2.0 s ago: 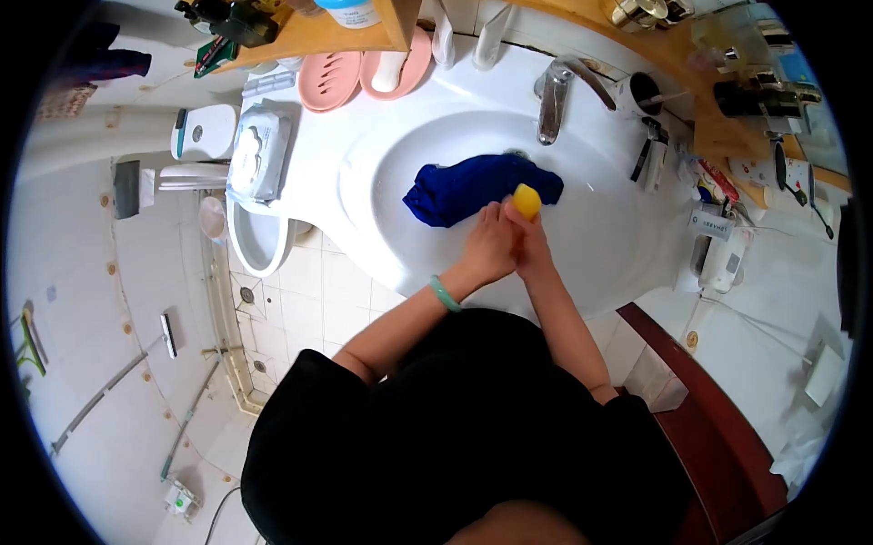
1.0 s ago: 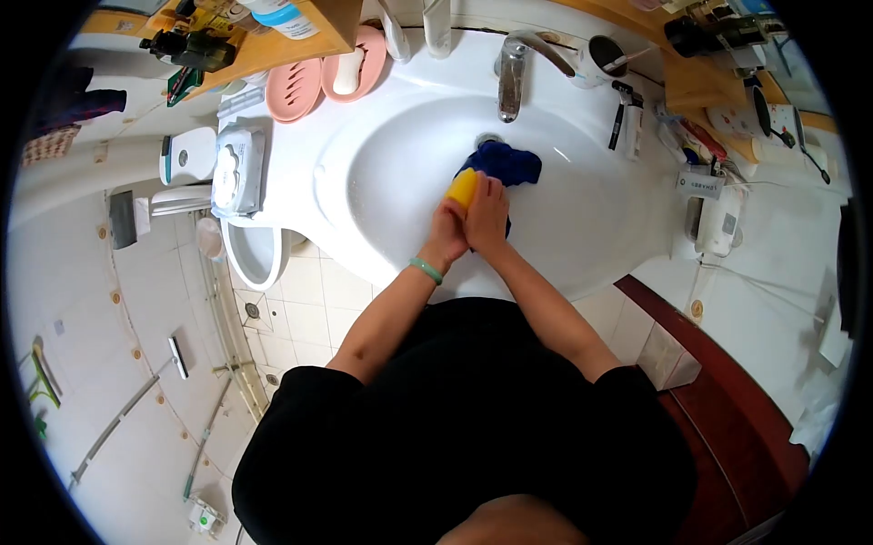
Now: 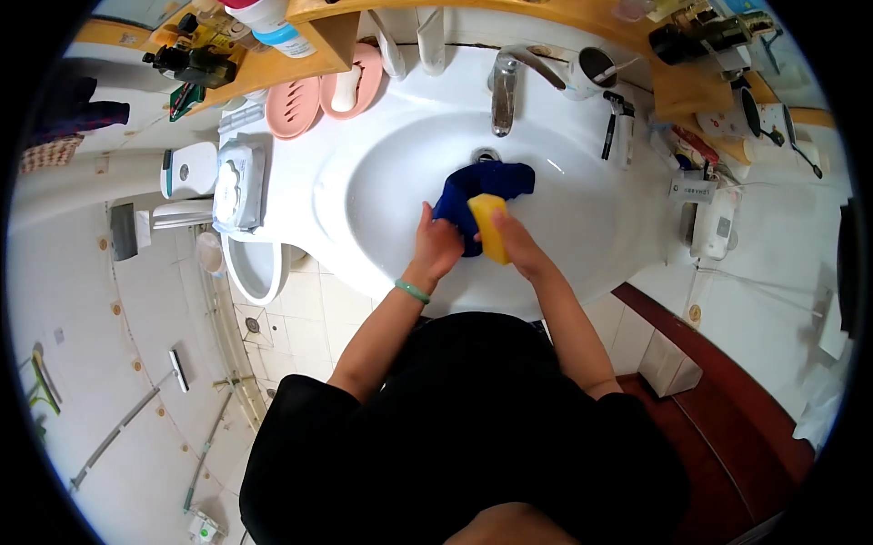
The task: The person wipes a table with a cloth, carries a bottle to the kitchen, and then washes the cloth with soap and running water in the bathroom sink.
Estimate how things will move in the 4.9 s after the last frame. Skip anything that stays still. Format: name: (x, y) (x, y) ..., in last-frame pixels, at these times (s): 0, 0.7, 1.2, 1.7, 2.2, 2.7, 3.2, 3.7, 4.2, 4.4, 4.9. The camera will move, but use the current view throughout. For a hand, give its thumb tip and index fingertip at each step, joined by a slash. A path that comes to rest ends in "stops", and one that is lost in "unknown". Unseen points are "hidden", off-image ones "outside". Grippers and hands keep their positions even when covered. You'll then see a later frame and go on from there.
blue cloth: (473, 188) (476, 198) (459, 221) (461, 226) (455, 224) (478, 205) (463, 234) (461, 230) (469, 220) (491, 200) (472, 240)
yellow soap bar: (490, 225) (484, 250) (476, 208) (475, 175) (451, 204) (439, 213) (465, 182) (524, 211) (496, 210) (471, 210) (475, 193)
left hand: (427, 201)/(467, 200) (466, 196)/(472, 183) (502, 219)/(501, 194) (486, 215)/(487, 194) (476, 227)/(477, 204) (476, 224)/(480, 211) (480, 238)/(484, 214) (456, 218)/(445, 205) (457, 191)/(474, 192) (451, 200)/(481, 199) (429, 212)/(472, 205)
right hand: (493, 209)/(477, 217) (479, 239)/(468, 250) (463, 215)/(494, 189) (455, 194)/(485, 168) (439, 218)/(465, 190) (427, 227)/(455, 191) (452, 192)/(479, 175) (525, 202)/(516, 208) (490, 212)/(502, 206) (462, 216)/(490, 192) (455, 211)/(479, 188)

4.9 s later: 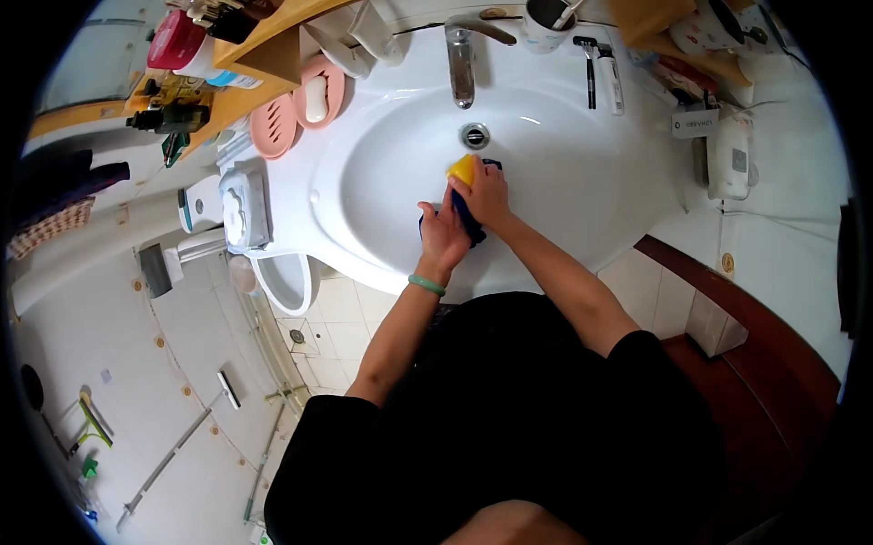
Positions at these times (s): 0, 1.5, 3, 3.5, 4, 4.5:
blue cloth: (467, 218) (449, 221) (441, 216) (443, 226) (465, 197) (475, 184)
yellow soap bar: (464, 170) (452, 194) (438, 172) (442, 206) (523, 163) (530, 170)
left hand: (418, 199)/(461, 183) (434, 196)/(454, 185) (445, 249)/(440, 240) (451, 248)/(444, 245) (449, 214)/(449, 197) (466, 244)/(479, 231)
right hand: (447, 192)/(468, 165) (443, 204)/(463, 174) (435, 195)/(441, 162) (443, 206)/(443, 174) (514, 151)/(511, 146) (527, 172)/(529, 154)

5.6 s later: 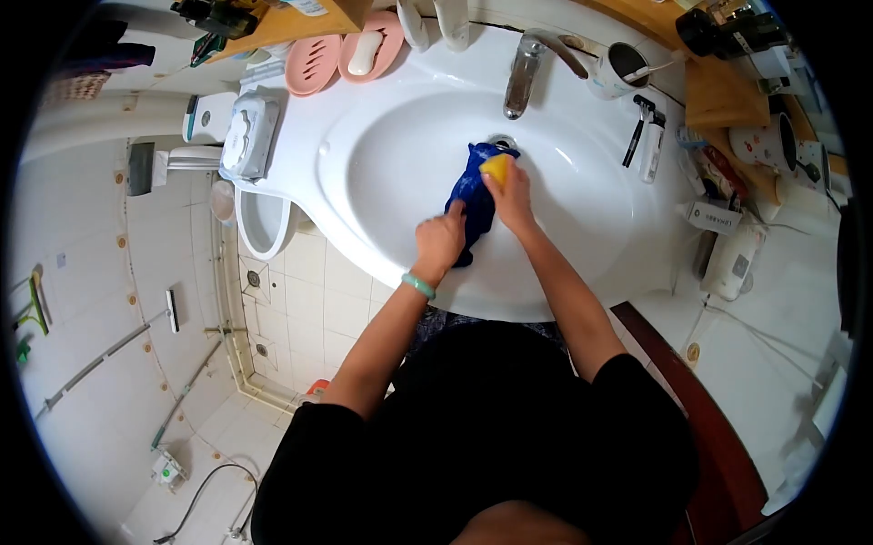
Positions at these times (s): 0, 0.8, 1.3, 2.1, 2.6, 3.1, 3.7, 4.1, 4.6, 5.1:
blue cloth: (475, 198) (485, 208) (475, 214) (470, 183) (470, 191) (475, 210) (464, 201) (461, 219) (459, 197) (468, 182)
yellow soap bar: (496, 169) (494, 174) (482, 183) (461, 201) (469, 212) (505, 150) (507, 159) (472, 166) (497, 169) (509, 195)
left hand: (469, 228)/(461, 214) (472, 188)/(501, 189) (464, 188)/(491, 180) (438, 186)/(462, 178) (445, 163)/(483, 167) (483, 186)/(501, 181) (440, 171)/(473, 173) (455, 170)/(479, 179) (445, 156)/(466, 165) (472, 192)/(478, 187)
right hand: (486, 175)/(503, 156) (477, 183)/(508, 160) (467, 193)/(498, 166) (448, 200)/(458, 190) (456, 202)/(451, 199) (481, 161)/(516, 144) (490, 149)/(500, 152) (451, 178)/(481, 154) (481, 169)/(497, 166) (500, 190)/(504, 189)

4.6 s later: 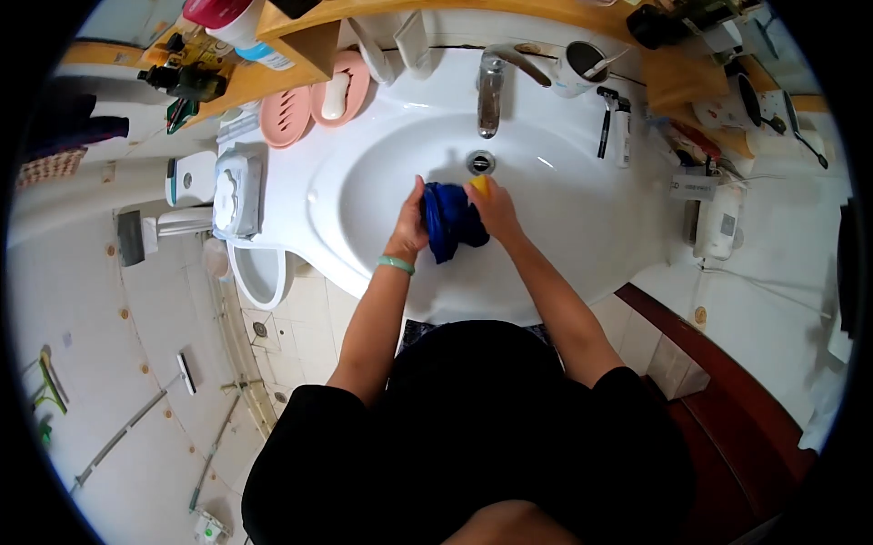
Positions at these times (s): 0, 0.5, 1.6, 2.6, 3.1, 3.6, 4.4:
blue cloth: (450, 219) (455, 203) (441, 219) (424, 223) (432, 212) (473, 224) (469, 229)
yellow soap bar: (480, 185) (496, 208) (402, 180) (287, 111) stops
left hand: (430, 183)/(451, 188) (461, 212)/(465, 205) (441, 226)/(440, 221) (427, 246)/(421, 243) (411, 218)/(416, 202) (454, 196)/(472, 196) (465, 198)/(459, 202)
right hand: (465, 189)/(479, 182) (487, 205)/(490, 203) (377, 175)/(383, 174) (427, 195)/(394, 188) (461, 210)/(451, 188) (454, 199)/(467, 192) (484, 204)/(484, 209)

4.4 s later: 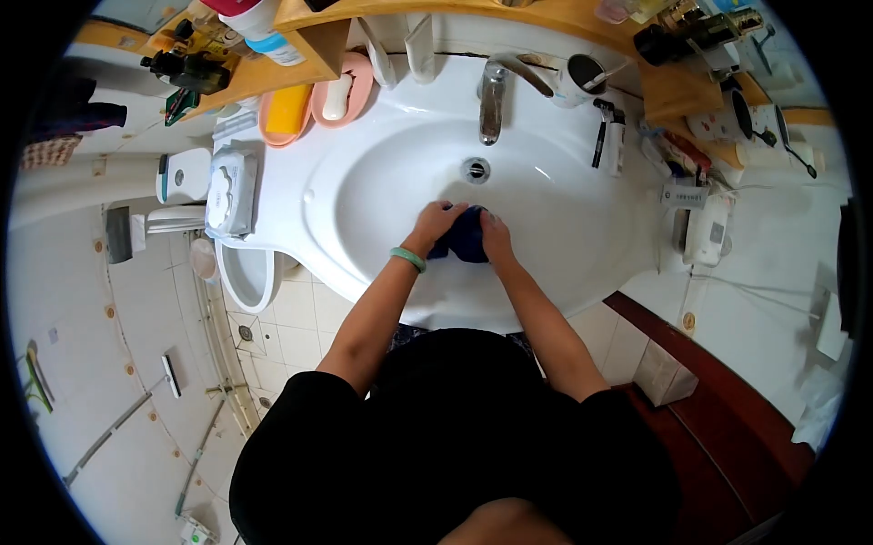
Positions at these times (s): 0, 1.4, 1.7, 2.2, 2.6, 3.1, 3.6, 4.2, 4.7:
blue cloth: (464, 234) (457, 215) (477, 225) (482, 237) (480, 234) (476, 247) (454, 215) (442, 222) (460, 221)
left hand: (462, 203)/(455, 208) (451, 190)/(456, 189) (463, 209)/(472, 207) (481, 221)/(492, 226) (491, 227)/(497, 233) (476, 223)/(470, 217) (430, 204)/(439, 203) (444, 190)/(457, 187) (452, 199)/(463, 208)
right hand: (479, 211)/(478, 216) (456, 235)/(461, 211) (470, 206)/(482, 195) (477, 223)/(483, 228) (472, 226)/(476, 229) (483, 213)/(489, 214) (475, 233)/(480, 206) (439, 210)/(445, 200) (448, 198)/(461, 197)

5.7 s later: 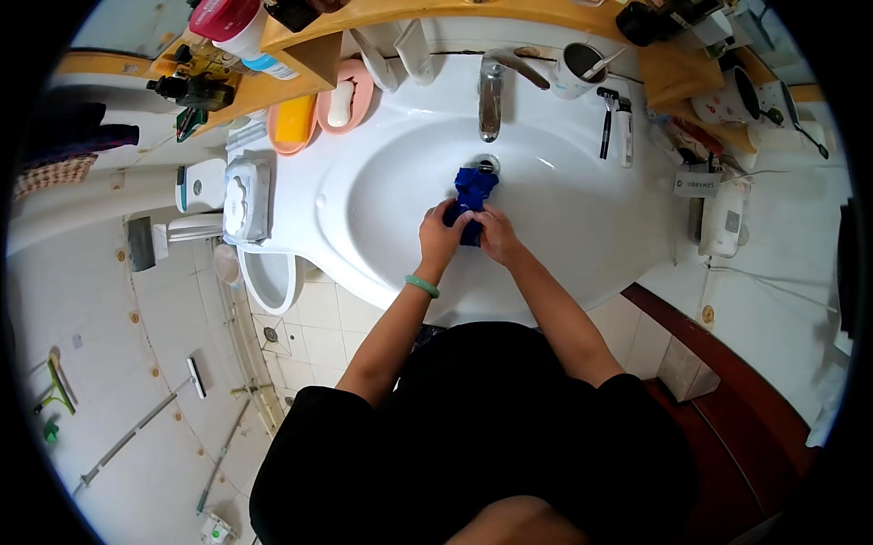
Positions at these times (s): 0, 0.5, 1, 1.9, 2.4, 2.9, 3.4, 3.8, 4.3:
blue cloth: (472, 199) (464, 198) (459, 193) (484, 199) (490, 171) (488, 165) (467, 169) (471, 162) (479, 160)
left hand: (463, 212)/(452, 202) (430, 197)/(433, 203) (463, 207)/(468, 201) (475, 183)/(492, 188) (480, 151)/(494, 153) (478, 135)/(489, 134) (456, 165)/(448, 141) (448, 131)/(475, 148) (473, 150)/(489, 153)
right hand: (474, 210)/(467, 204) (499, 194)/(497, 193) (457, 227)/(461, 196) (474, 197)/(489, 190) (546, 89)/(534, 114) (535, 96)/(529, 108) (490, 169)/(484, 141) (471, 153)/(478, 144) (473, 154)/(483, 155)

